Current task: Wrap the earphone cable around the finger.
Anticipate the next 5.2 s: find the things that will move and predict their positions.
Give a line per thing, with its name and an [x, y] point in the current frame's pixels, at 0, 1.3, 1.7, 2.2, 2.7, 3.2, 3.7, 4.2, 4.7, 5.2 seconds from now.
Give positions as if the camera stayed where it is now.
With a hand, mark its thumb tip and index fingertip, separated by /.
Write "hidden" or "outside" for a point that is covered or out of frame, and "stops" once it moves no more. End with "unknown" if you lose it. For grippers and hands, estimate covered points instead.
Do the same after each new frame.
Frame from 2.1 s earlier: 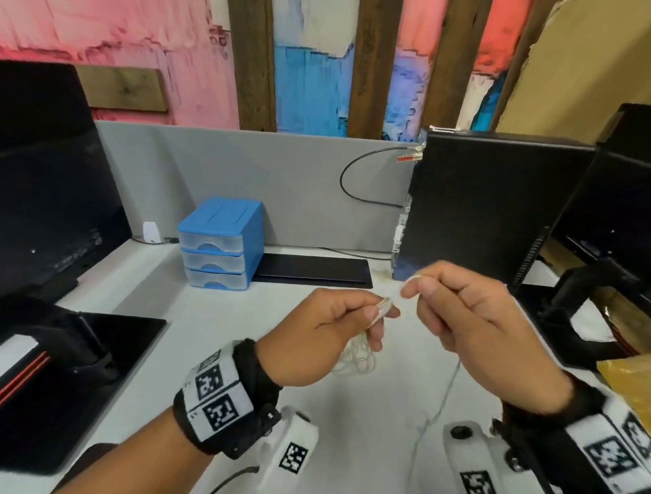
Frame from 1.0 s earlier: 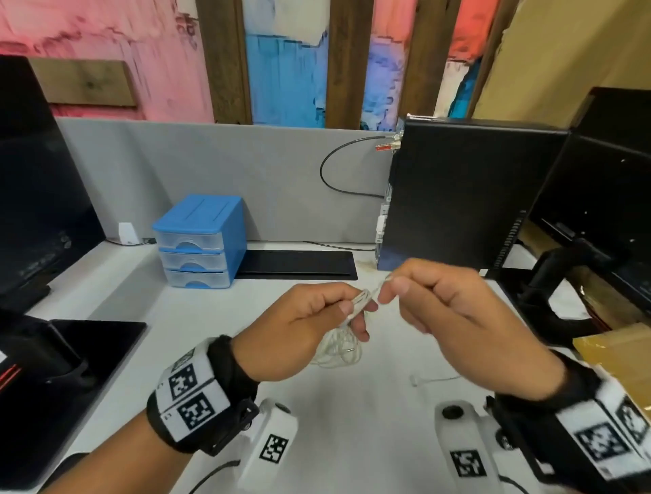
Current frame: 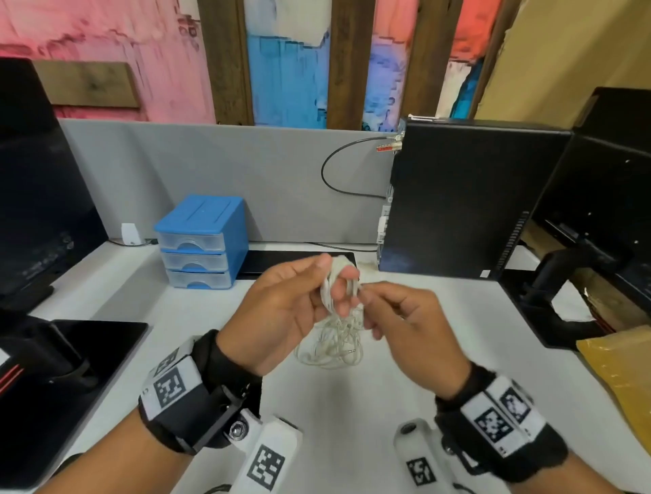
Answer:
white wired earphones: [338, 285] [329, 312] [345, 330] [366, 332] [359, 342] [359, 311] [361, 330] [346, 312] [409, 334] [424, 343]
white wired earphones: [337, 341] [337, 341] [337, 341] [337, 341] [337, 341] [337, 341] [337, 341] [337, 341] [337, 341] [354, 338]
left hand: [328, 255]/[358, 275] [317, 266]/[316, 321] [325, 287]/[375, 311] [354, 331]/[365, 322] [361, 339]/[367, 321] [350, 305]/[355, 326] [351, 310]/[356, 302] [335, 295]/[337, 288] [338, 324]/[340, 314] [348, 319]/[335, 315]
right hand: [363, 293]/[351, 306] [335, 319]/[324, 323] [346, 313]/[341, 320] [358, 318]/[348, 323] [350, 327]/[348, 332] [359, 303]/[354, 311] [348, 316]/[359, 324] [355, 320]/[363, 299] [419, 340]/[423, 331] [433, 302]/[438, 307]

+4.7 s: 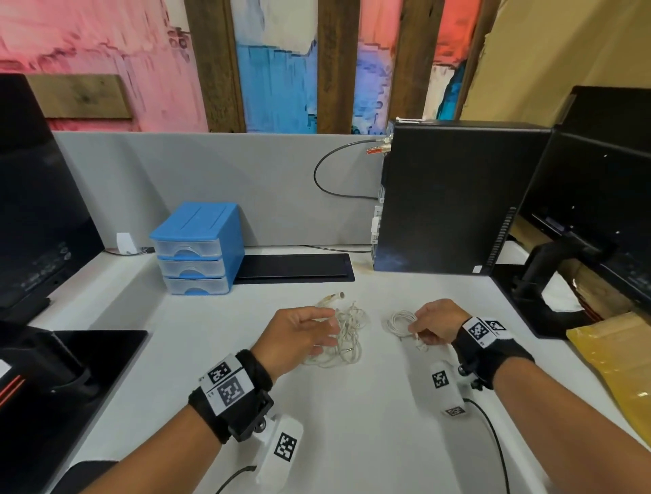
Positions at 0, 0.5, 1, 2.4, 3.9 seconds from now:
white wired earphones: [402, 325] [413, 333] stops
white wired earphones: [344, 332] [352, 331] [352, 279] [303, 202] [260, 189]
off-white wired earphones with dark tips: [334, 350] [334, 350] [351, 331] [307, 311] [283, 307]
left hand: [335, 323]/[337, 313] [345, 317]/[332, 315] [332, 254]/[341, 247] [312, 178]/[314, 176] [242, 88]/[253, 64]
right hand: [415, 336]/[418, 327] [427, 298]/[432, 303] [369, 270]/[367, 263] [325, 189]/[328, 191] [300, 213]/[301, 229]

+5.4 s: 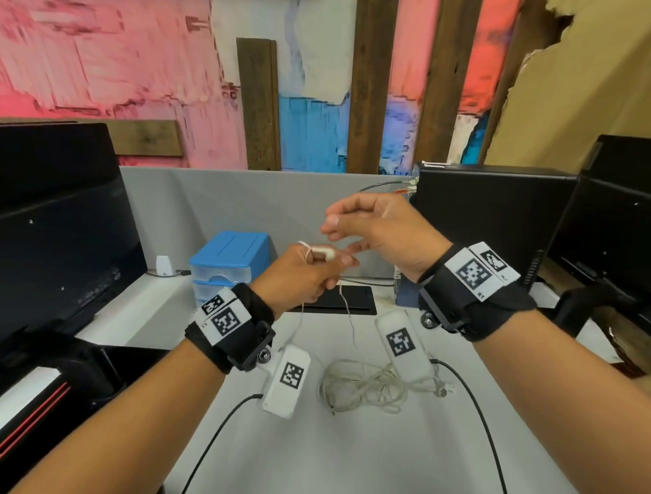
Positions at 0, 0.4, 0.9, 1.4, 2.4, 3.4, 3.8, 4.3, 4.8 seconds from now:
white wired earphones: [325, 267] [327, 255] [306, 226] [328, 266] [338, 231] [337, 207] [342, 203] [327, 208] [291, 203]
off-white wired earphones with dark tips: [361, 387] [328, 350] [286, 368] [327, 358] [339, 365] [346, 383] [351, 386] [364, 380] [328, 385]
left hand: [351, 258]/[354, 270] [332, 84]/[341, 118] [346, 68]/[353, 101] [307, 96]/[310, 119] [346, 156]/[338, 176] [332, 69]/[334, 94] [281, 34]/[290, 53] [163, 9]/[171, 5] [325, 28]/[328, 56]
right hand: [330, 222]/[329, 216] [324, 271]/[317, 284] [285, 267]/[286, 270] [324, 228]/[326, 256] [363, 84]/[341, 119] [339, 236]/[329, 236] [355, 251]/[347, 242] [364, 257]/[367, 237] [297, 256]/[307, 235]

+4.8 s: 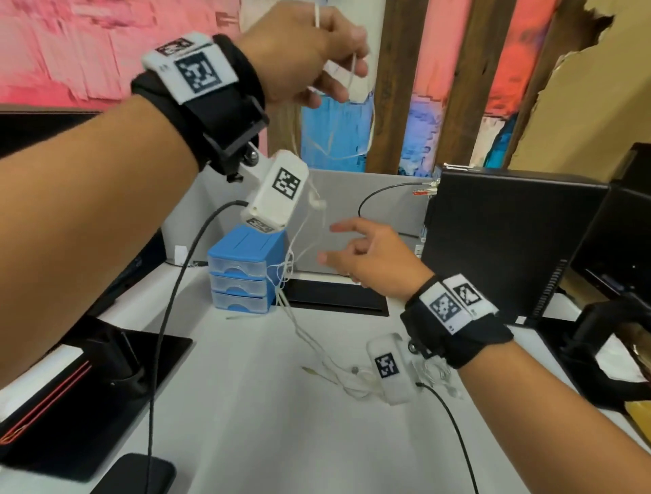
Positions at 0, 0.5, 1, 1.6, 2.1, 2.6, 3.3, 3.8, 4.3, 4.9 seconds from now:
white wired earphones: [313, 199] [359, 142] [366, 184] [367, 191] [339, 234] hidden hidden [375, 221] [372, 206] [369, 189]
off-white wired earphones with dark tips: [348, 379] [363, 375] [363, 375] [363, 375] [363, 375] [363, 375] [363, 375] [363, 375] [355, 379] [349, 381]
left hand: [358, 24]/[359, 53] outside/[348, 16] [355, 121]/[350, 133] [359, 182]/[355, 195] [376, 146]/[358, 159] unknown
right hand: [316, 252]/[326, 231] [341, 160]/[327, 185] [370, 148]/[357, 158] [397, 173]/[386, 186] [394, 201]/[390, 209] unknown

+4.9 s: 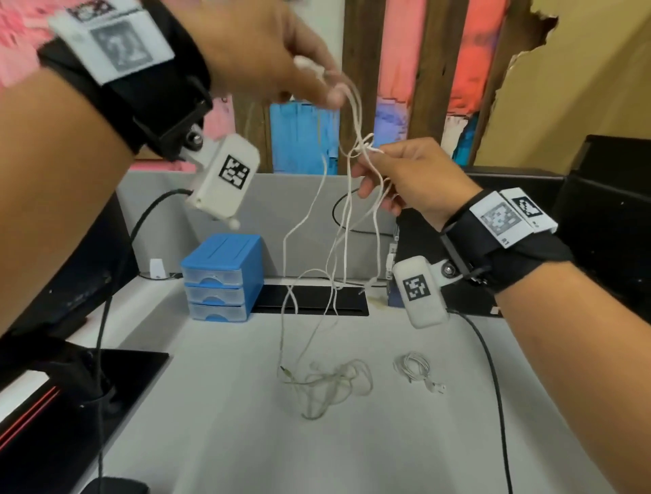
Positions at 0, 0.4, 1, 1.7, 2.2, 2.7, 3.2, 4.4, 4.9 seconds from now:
white wired earphones: [329, 192] [326, 181] [310, 193] [328, 226] [339, 231] [344, 250] [343, 242] [317, 199] [309, 219]

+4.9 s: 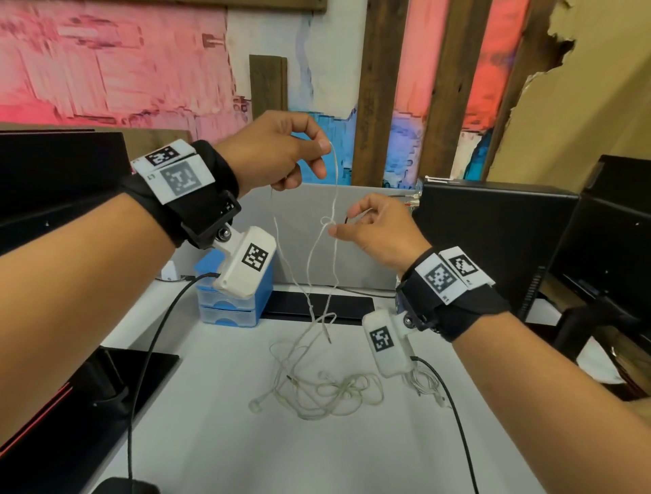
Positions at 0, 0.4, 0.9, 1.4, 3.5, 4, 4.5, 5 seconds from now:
white wired earphones: [329, 229] [330, 222] [344, 217] [406, 208] hidden [367, 177] [364, 199] [375, 174]
off-white wired earphones with dark tips: [329, 393] [329, 393] [329, 393] [329, 393] hidden [293, 394] stops
left hand: [328, 143]/[325, 152] [274, 144]/[271, 148] [367, 219]/[369, 226] [344, 211]/[350, 218] unknown
right hand: [328, 223]/[343, 217] [346, 217]/[344, 227] [361, 151]/[357, 173] [459, 63]/[453, 69] unknown

